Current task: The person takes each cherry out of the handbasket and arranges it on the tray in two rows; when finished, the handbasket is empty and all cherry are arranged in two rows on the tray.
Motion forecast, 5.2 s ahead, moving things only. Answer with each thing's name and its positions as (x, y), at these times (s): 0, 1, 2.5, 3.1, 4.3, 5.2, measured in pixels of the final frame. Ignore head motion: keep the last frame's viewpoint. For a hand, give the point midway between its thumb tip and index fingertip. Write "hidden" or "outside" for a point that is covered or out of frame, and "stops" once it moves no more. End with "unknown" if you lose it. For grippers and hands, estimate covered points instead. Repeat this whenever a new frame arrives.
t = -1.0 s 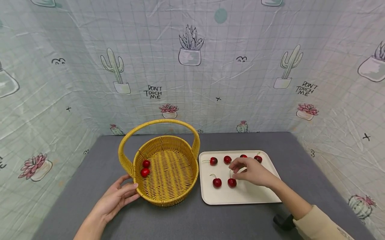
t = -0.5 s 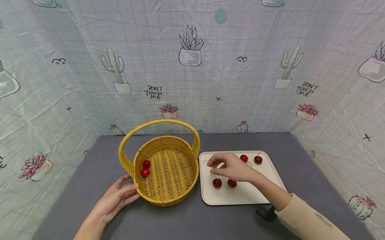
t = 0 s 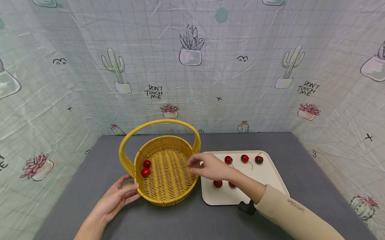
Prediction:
red cherry with stem: (147, 163) (147, 163) (145, 176) (149, 172) (172, 178) (203, 174)
right hand: (187, 170) (154, 173) (142, 177) (146, 174) (169, 181) (201, 177)

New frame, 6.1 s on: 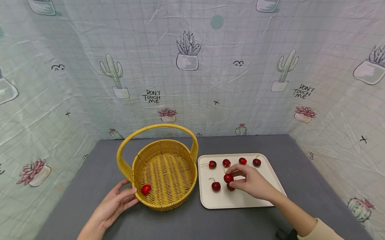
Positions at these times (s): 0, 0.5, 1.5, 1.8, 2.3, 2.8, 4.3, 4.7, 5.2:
red cherry with stem: (229, 178) (241, 182) (250, 185) stops
right hand: (227, 181) (239, 185) (248, 188) (247, 188) (245, 181) (224, 177) (161, 183) (153, 188) (146, 187)

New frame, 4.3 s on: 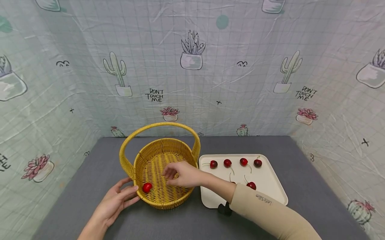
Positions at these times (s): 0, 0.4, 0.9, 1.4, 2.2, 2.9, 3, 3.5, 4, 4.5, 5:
red cherry with stem: (147, 187) (147, 187) (147, 187) (147, 188) (150, 185) (161, 182) (164, 182) (185, 177) (206, 176) (229, 173) (251, 174)
right hand: (163, 181) (155, 187) (147, 185) (143, 188) (146, 187) (157, 185) (160, 185) (181, 180) (202, 178) (226, 175) (249, 176)

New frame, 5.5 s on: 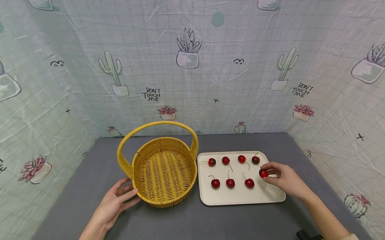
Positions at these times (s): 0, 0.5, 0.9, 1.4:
red cherry with stem: (263, 173) (266, 179) (264, 182) (263, 182)
right hand: (260, 175) (262, 181) (261, 185) (261, 185)

